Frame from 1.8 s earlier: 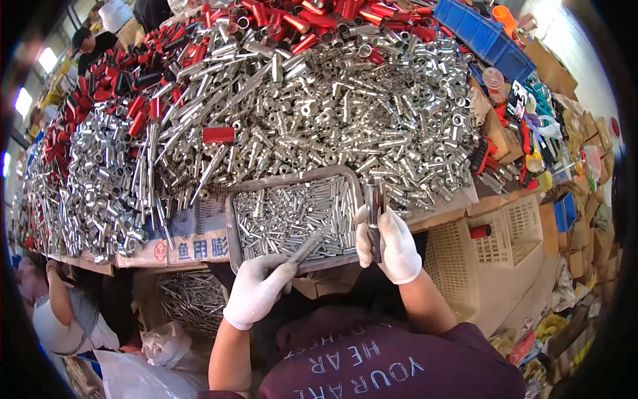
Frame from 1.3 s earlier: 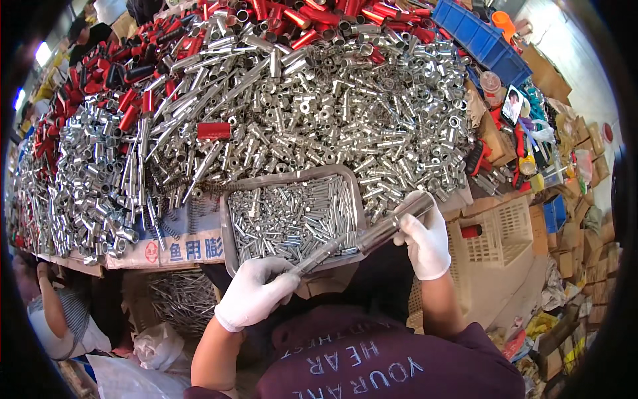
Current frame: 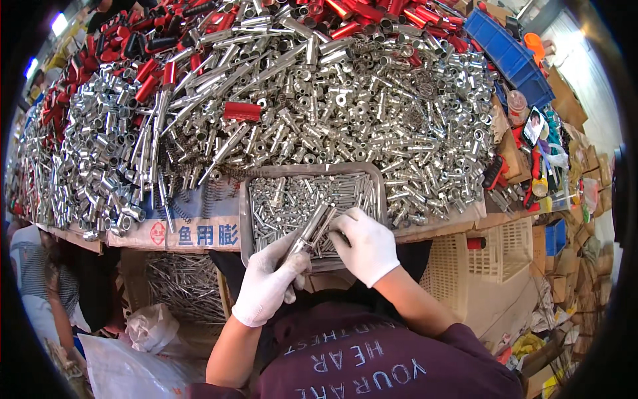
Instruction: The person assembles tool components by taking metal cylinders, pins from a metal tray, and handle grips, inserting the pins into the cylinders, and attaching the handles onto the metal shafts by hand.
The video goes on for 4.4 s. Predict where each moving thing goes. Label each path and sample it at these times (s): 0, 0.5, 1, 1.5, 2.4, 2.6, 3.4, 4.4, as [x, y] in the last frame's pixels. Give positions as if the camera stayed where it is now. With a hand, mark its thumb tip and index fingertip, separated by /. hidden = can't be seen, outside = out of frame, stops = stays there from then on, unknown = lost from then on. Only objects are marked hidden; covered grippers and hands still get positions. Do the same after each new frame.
wide chrome outer tube: [313, 230] [307, 227] [315, 221] [307, 211] [369, 239] [361, 246] [357, 270] [356, 272]
slotted steel cylinder with rod: [292, 257] [284, 258] [295, 253] [286, 249] [384, 178] [361, 185] hidden hidden
red metal sleeve: [242, 112] [242, 112] [242, 112] [242, 112] [246, 111] [242, 101] [342, 215] [335, 220]
left hand: [306, 255]/[304, 234] [304, 253]/[294, 227] [317, 247]/[302, 219] [303, 246]/[298, 212] [246, 122]/[239, 101] [236, 115]/[234, 92] [231, 184]/[234, 169] [315, 177]/[317, 171]
right hand: [336, 233]/[337, 225] [336, 227]/[334, 222] [332, 225]/[333, 221] [319, 228]/[327, 213] [391, 185]/[367, 195] [368, 195]/[347, 210] [326, 246]/[309, 225] [324, 251]/[309, 234]

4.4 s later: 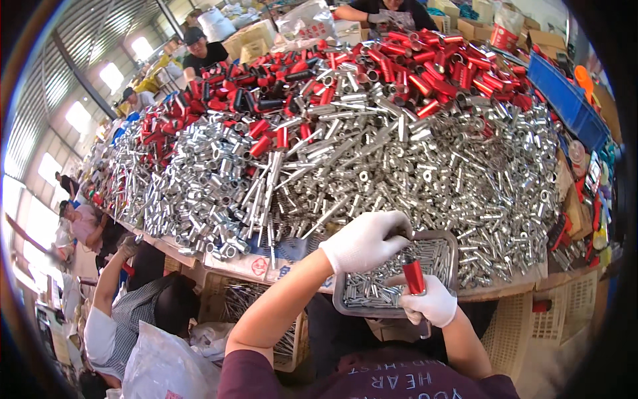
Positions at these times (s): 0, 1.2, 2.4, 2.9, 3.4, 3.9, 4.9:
wide chrome outer tube: [423, 321] hidden hidden hidden hidden [421, 359] hidden
red metal sleeve: [414, 276] [426, 281] [410, 298] [405, 311] [410, 311] [422, 321] [425, 308]
red and black pistol grip handle: hidden [293, 98] [385, 259] [379, 270] [384, 269] [428, 251] [466, 227]
left hand: [402, 241]/[404, 236] [295, 104]/[286, 102] [394, 252]/[366, 254] [390, 265]/[369, 259] [391, 267]/[379, 257] [401, 261]/[394, 250] [446, 256]/[456, 225]
right hand: [400, 301]/[390, 286] [414, 308]/[398, 296] [401, 304]/[405, 291] [386, 325]/[386, 313] [388, 326]/[384, 312] [401, 343]/[379, 335] [407, 317]/[421, 318]

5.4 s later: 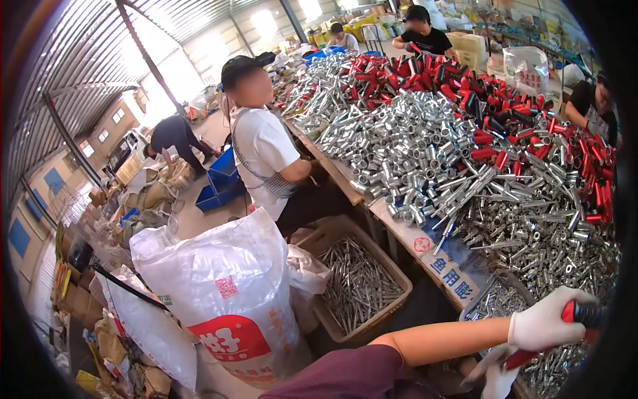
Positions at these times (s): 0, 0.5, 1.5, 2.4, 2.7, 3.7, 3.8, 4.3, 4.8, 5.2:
wide chrome outer tube: hidden hidden [521, 340] [523, 346] [520, 345] [521, 343] [521, 346] [524, 366] stops
red metal sleeve: [518, 358] [522, 367] [542, 371] [536, 381] [538, 376] [538, 375] [541, 376] [541, 385] [532, 390] [533, 390]
red and black pistol grip handle: [582, 315] [582, 323] hidden outside [537, 398] [536, 396] hidden hidden hidden hidden
steel nozzle piece: hidden hidden hidden [519, 319] [511, 325] [507, 318] [506, 325] [506, 342] [509, 330] hidden
chrome collar cap: hidden hidden hidden hidden hidden [491, 290] [492, 306] [507, 339] stops
left hand: [573, 326]/[589, 299] [580, 321]/[582, 325] [511, 234]/[501, 228] [515, 313]/[516, 308] [511, 304]/[510, 302] [488, 296]/[492, 285] [486, 313]/[498, 297] [499, 355]/[535, 317] [504, 334]/[522, 323] [499, 339]/[516, 325]
right hand: [500, 354]/[494, 361] [502, 372]/[491, 386] [540, 350]/[524, 332] [537, 354]/[530, 335] [536, 352]/[527, 335] [536, 350]/[527, 332] [535, 354]/[525, 335] [512, 358]/[519, 344] [517, 353]/[521, 341] [523, 353]/[523, 346]

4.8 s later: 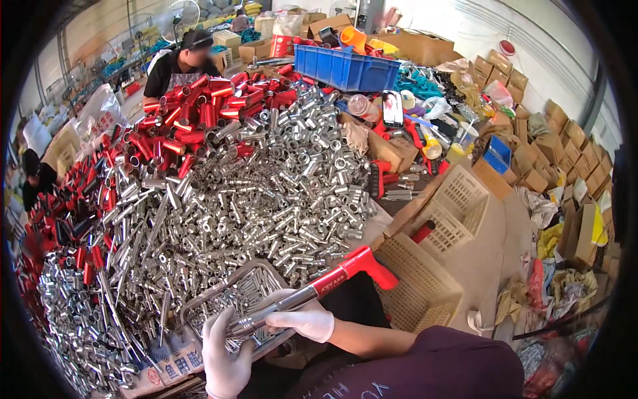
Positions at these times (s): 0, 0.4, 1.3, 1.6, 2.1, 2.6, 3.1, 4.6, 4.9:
wide chrome outer tube: [284, 305] [287, 302] [318, 358] [298, 346] hidden hidden hidden [379, 275] [404, 277]
red metal sleeve: [330, 281] [332, 274] [343, 339] [320, 335] hidden hidden hidden [363, 306] [424, 299]
red and black pistol grip handle: [373, 266] [379, 257] [404, 321] [356, 320] hidden hidden hidden [359, 343] [426, 313]
steel nozzle piece: [235, 330] hidden hidden hidden hidden hidden hidden [388, 257] [392, 263]
chrome collar cap: [244, 326] [250, 322] [306, 368] hidden hidden hidden hidden hidden hidden
left hand: [238, 337]/[233, 311] [247, 335]/[239, 309] [323, 367]/[321, 358] [282, 352]/[285, 343] [243, 356]/[244, 343] [237, 355]/[239, 347] [327, 348]/[318, 335] [376, 356]/[371, 334] [345, 359]/[337, 327]
right hand: [266, 320]/[257, 308] [271, 309]/[264, 304] [329, 345]/[312, 337] [342, 331]/[340, 325] [315, 339]/[317, 328] [289, 357]/[290, 356] [288, 353]/[291, 343] [364, 276]/[365, 288] [406, 293]/[410, 289]

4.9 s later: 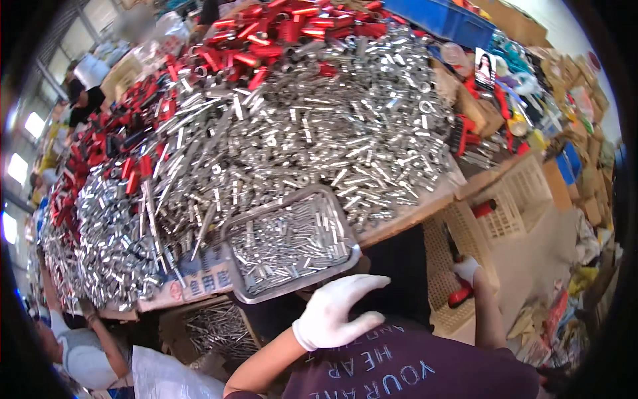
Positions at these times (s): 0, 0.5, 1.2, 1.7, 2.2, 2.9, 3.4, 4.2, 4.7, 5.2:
red and black pistol grip handle: [461, 295] [432, 276] hidden hidden hidden hidden hidden hidden hidden hidden
long steel piston rod: [204, 227] [206, 221] [287, 220] [317, 213] [335, 219] [250, 235] [242, 284] [245, 267] [204, 249] [201, 247]
slotted steel inner cylinder: hidden hidden hidden [177, 131] [311, 245] [277, 251] [264, 283] [260, 261] [210, 235] [206, 234]
left hand: [378, 318]/[383, 280] [208, 235]/[201, 234] [238, 186]/[232, 171] [183, 137]/[172, 130] [314, 255]/[306, 235] [290, 250]/[296, 244] [192, 256]/[215, 257] [250, 274]/[239, 269] [211, 255]/[214, 254] [211, 255]/[212, 252]
right hand: [450, 266]/[455, 264] [427, 252]/[430, 245] [304, 245]/[304, 232] [317, 234]/[318, 224] [322, 230]/[314, 222] [298, 273]/[292, 271] [274, 295]/[293, 286] [262, 259]/[255, 250] [244, 167]/[251, 149] [241, 164]/[236, 152]

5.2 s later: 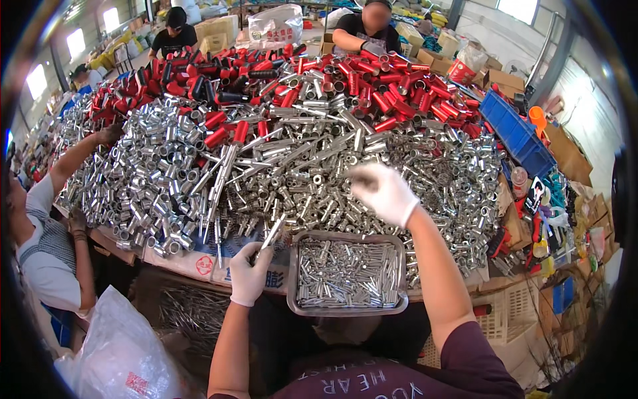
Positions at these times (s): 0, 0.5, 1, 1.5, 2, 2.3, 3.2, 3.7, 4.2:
long steel piston rod: [269, 239] [295, 291] [298, 235] [297, 190] [297, 144] [297, 118] [339, 311] [349, 328] [299, 306]
slotted steel inner cylinder: [275, 229] [312, 288] [310, 229] [308, 189] [306, 148] [306, 125] [372, 300] hidden hidden
wide chrome outer tube: hidden hidden hidden [212, 88] [236, 82] [281, 110] [427, 285] [378, 312] [322, 282]
left hand: [271, 251]/[269, 249] [304, 300]/[296, 285] [293, 242]/[286, 236] [225, 101]/[224, 103] [227, 95]/[227, 91] [287, 116]/[283, 109] [350, 315]/[349, 304] [368, 326]/[365, 311] [319, 300]/[310, 285]
right hand: [357, 190]/[353, 177] [345, 288]/[334, 273] [353, 272]/[352, 258] [348, 273]/[350, 265] [347, 278]/[345, 269] [362, 270]/[371, 246] [441, 275]/[440, 269] [383, 305]/[376, 306] [350, 285]/[352, 280]

